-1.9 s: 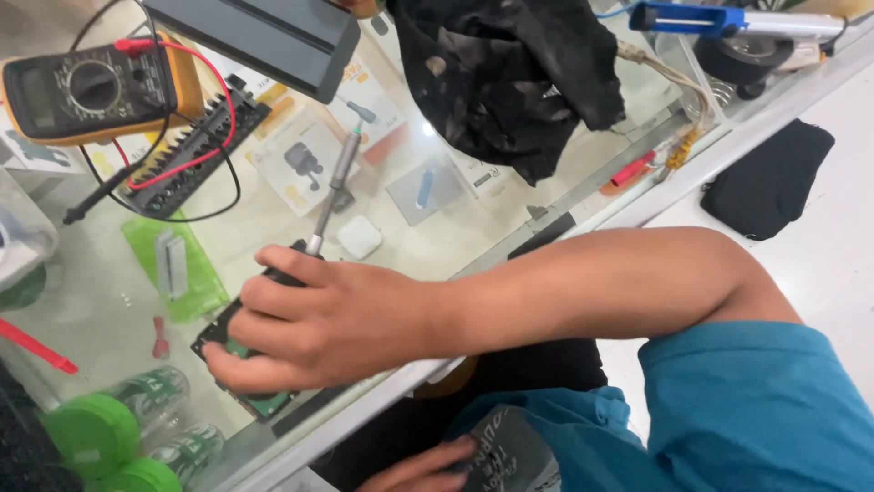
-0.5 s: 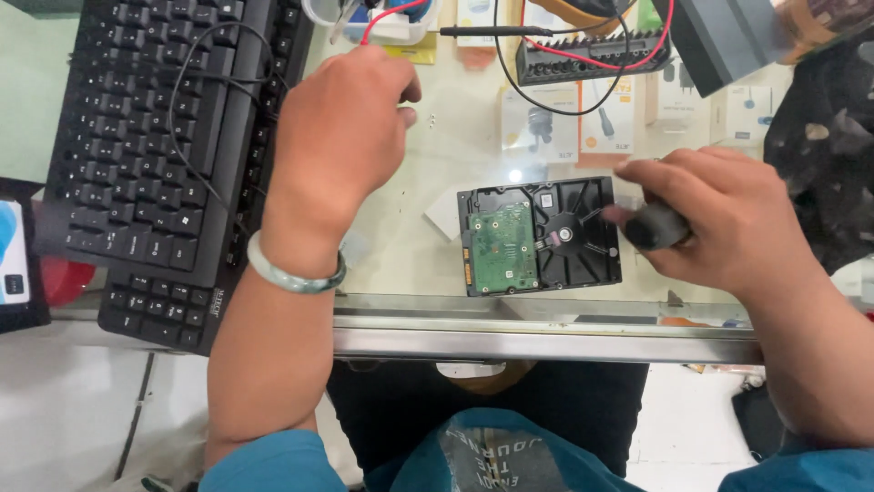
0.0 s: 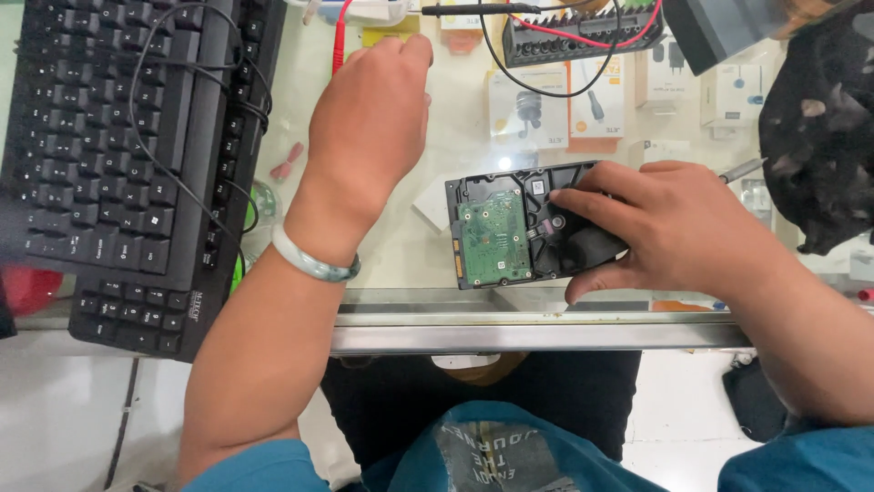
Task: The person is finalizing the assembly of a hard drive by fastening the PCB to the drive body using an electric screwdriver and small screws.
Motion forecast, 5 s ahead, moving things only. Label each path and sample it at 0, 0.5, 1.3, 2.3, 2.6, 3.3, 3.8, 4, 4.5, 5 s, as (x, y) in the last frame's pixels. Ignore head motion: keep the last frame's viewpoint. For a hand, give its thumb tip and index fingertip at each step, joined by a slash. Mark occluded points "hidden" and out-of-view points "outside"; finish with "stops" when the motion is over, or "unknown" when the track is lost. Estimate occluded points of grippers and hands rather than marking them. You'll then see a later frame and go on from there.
hard drive with green circuit board: (530, 225) (536, 207) (525, 224) (526, 213) (522, 203) (521, 202) (525, 202) (527, 201) (522, 225) (517, 233)
black-handled screwdriver: (710, 186) (642, 213) (568, 201) (545, 200) (525, 258) (514, 287) (512, 286) (513, 285) (523, 204) (517, 203)
left hand: (411, 95)/(411, 90) (459, 100)/(470, 59) (521, 151)/(518, 122) (461, 168)/(475, 157) (463, 169)/(479, 156) (446, 162)/(474, 159) (462, 168)/(474, 156) (466, 168)/(474, 156) (451, 165)/(473, 160) (464, 171)/(443, 178)
right hand: (566, 297)/(558, 196) (596, 205)/(611, 162) (527, 160)/(543, 155) (540, 190)/(519, 185) (500, 232)/(490, 233) (503, 245)/(510, 262) (491, 252)/(498, 258) (494, 247)/(501, 258) (535, 189)/(505, 182) (533, 190)/(497, 184)

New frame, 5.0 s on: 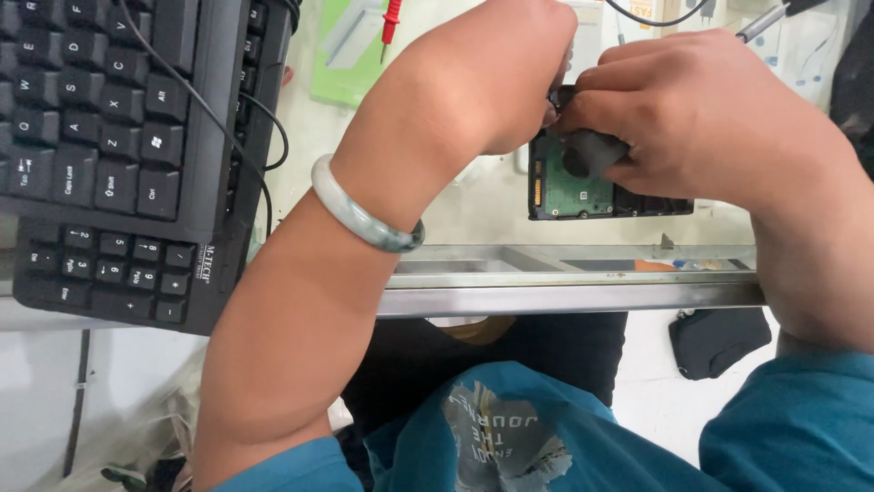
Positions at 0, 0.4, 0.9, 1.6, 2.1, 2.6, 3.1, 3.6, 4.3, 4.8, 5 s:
hard drive with green circuit board: (604, 182) (602, 187) (604, 173) (610, 183) (611, 175) (613, 164) (617, 165) (620, 160) (625, 148) stops
black-handled screwdriver: (595, 148) (586, 151) (621, 137) (594, 152) (598, 122) (578, 83) (564, 84) (562, 80) (869, 62) (864, 123) (854, 118)
left hand: (530, 108)/(516, 112) (516, 105)/(512, 110) (528, 108)/(529, 101) (526, 103)/(543, 90) (517, 98)/(533, 104) (531, 106)/(536, 66) (529, 109)/(534, 56) (527, 108)/(543, 35) (548, 109)/(552, 47) (553, 112)/(557, 51) (551, 110)/(558, 52)
right hand: (615, 133)/(576, 124) (602, 140)/(571, 120) (619, 138)/(599, 115) (599, 145)/(568, 127) (604, 136)/(563, 120) (572, 134)/(584, 118) (555, 135)/(582, 109) (557, 131)/(553, 98) outside outside outside

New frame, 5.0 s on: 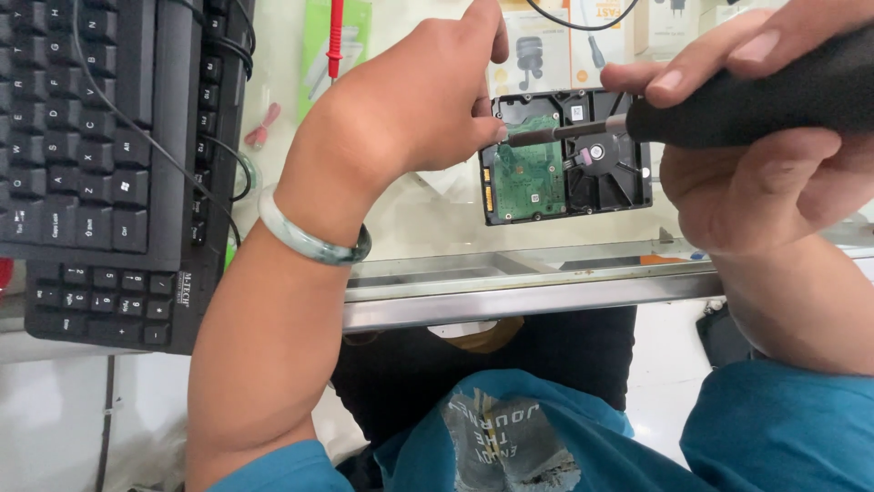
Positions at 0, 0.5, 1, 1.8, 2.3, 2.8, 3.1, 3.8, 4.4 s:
hard drive with green circuit board: (565, 154) (566, 156) (567, 155) (561, 162) (561, 168) (555, 165) (554, 176) (567, 179) (565, 167)
black-handled screwdriver: (724, 112) (718, 110) (708, 87) (640, 94) (642, 66) outside (650, 64) (729, 4) (696, 50)
left hand: (491, 124)/(492, 70) (495, 126)/(493, 70) (486, 122)/(492, 71) (488, 120)/(490, 68) (493, 122)/(490, 73) (492, 127)/(482, 80) (490, 118)/(506, 79) (493, 122)/(501, 75) (488, 129)/(486, 87)
right hand: (819, 142)/(753, 63) (788, 144)/(744, 62) (770, 119)/(741, 31) (593, 154)/(627, 42) (534, 159)/outside (604, 106)/outside (589, 144)/(649, 24) (659, 132)/outside (691, 108)/outside

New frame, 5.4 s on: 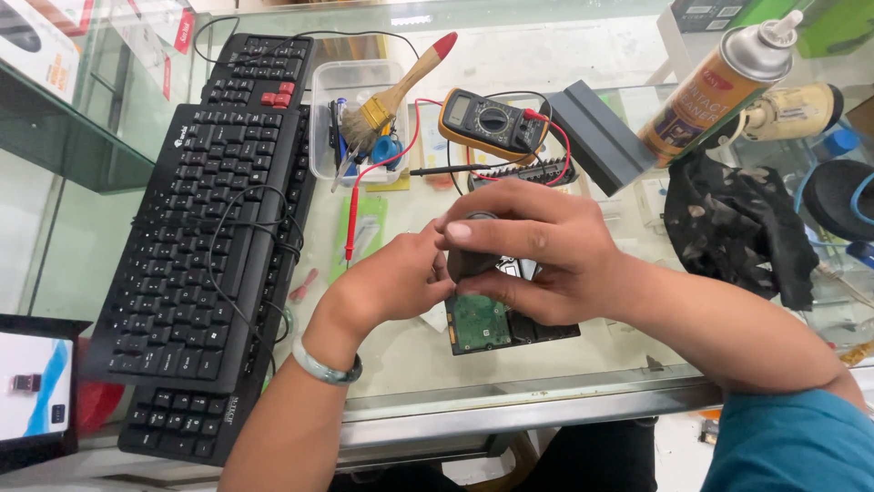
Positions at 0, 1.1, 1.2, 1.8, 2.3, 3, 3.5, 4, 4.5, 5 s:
hard drive with green circuit board: (511, 312) (506, 308) (506, 306) (507, 304) (504, 303) (504, 317) (505, 324) (508, 320) (507, 336) (500, 340)
black-handled screwdriver: (471, 256) (485, 239) (481, 240) (485, 248) (476, 252) (487, 264) (481, 258) (487, 257) (502, 245) (500, 259)
left hand: (447, 282)/(448, 263) (450, 286)/(449, 256) (450, 286)/(449, 256) (451, 284)/(446, 286) (452, 285)/(449, 279) (451, 286)/(448, 259) (456, 285)/(460, 272) (453, 289)/(444, 286) (466, 355)/(481, 286) (466, 358)/(473, 280)
right hand: (466, 286)/(459, 231) (468, 307)/(480, 195) (485, 281)/(473, 197) (501, 265)/(459, 206) (494, 260)/(449, 216) (468, 314)/(458, 183) (459, 315)/(445, 279) (470, 313)/(448, 270) (477, 305)/(460, 252) (458, 314)/(468, 273)

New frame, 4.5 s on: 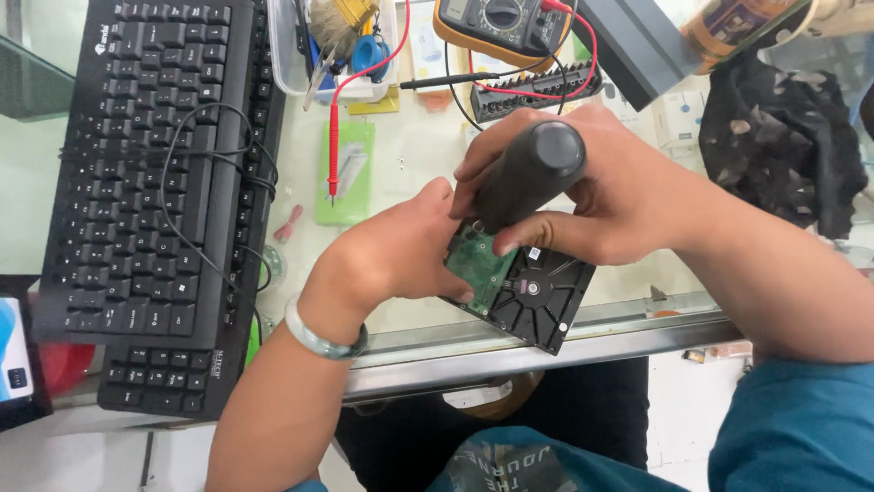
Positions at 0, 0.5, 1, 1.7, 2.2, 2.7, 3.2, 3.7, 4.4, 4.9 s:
hard drive with green circuit board: (519, 280) (511, 285) (511, 299) (493, 290) (505, 241) (502, 225) (502, 225) (502, 225) (492, 216) (495, 216)
black-handled screwdriver: (527, 175) (522, 193) (532, 187) (513, 271) (537, 250) (585, 192) (555, 228) (538, 236) (540, 231) (522, 228)
left hand: (471, 299)/(486, 222) (471, 303)/(478, 215) (463, 303)/(460, 242) (402, 154)/(400, 143) (394, 153)/(402, 136) (444, 150)/(452, 128) (508, 192)/(513, 164) (503, 184)/(491, 154) (465, 192)/(462, 174) (472, 206)/(470, 187)
right hand: (495, 252)/(473, 186) (470, 263)/(482, 211) (462, 237)/(487, 208) (516, 347)/(546, 265) (552, 302)/(562, 239) (594, 200)/(584, 176) (520, 196)/(528, 195) (517, 193)/(525, 189) (531, 225)/(516, 220) (547, 228)/(539, 219)

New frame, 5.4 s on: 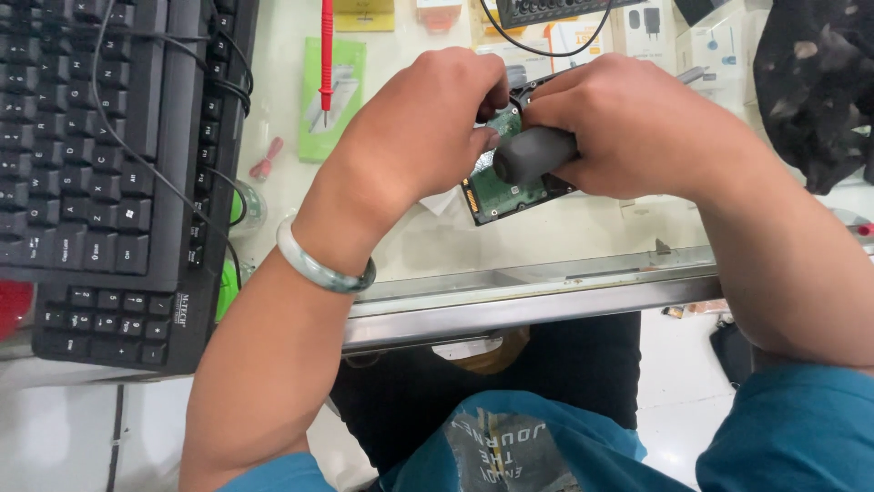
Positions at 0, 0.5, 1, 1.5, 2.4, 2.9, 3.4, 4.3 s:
hard drive with green circuit board: (519, 157) (546, 141) (554, 140) (552, 141) (545, 156) (538, 175) (536, 158) (547, 146)
black-handled screwdriver: (538, 153) (729, 38) (777, 84) (775, 90) (663, 43) (662, 109) (697, 94) (713, 76)
left hand: (486, 138)/(489, 114) (521, 145)/(509, 121) (521, 152)/(517, 123) (518, 151)/(519, 120) (518, 150)/(516, 124) (517, 145)/(515, 120) (520, 152)/(526, 107) (519, 152)/(529, 104)
right hand: (569, 159)/(568, 149) (651, 85)/(654, 43) outside/(780, 43) outside/(767, 58) (665, 103)/(640, 14) (637, 190)/(810, 21) (595, 189)/(820, 53) (588, 166)/(842, 11)

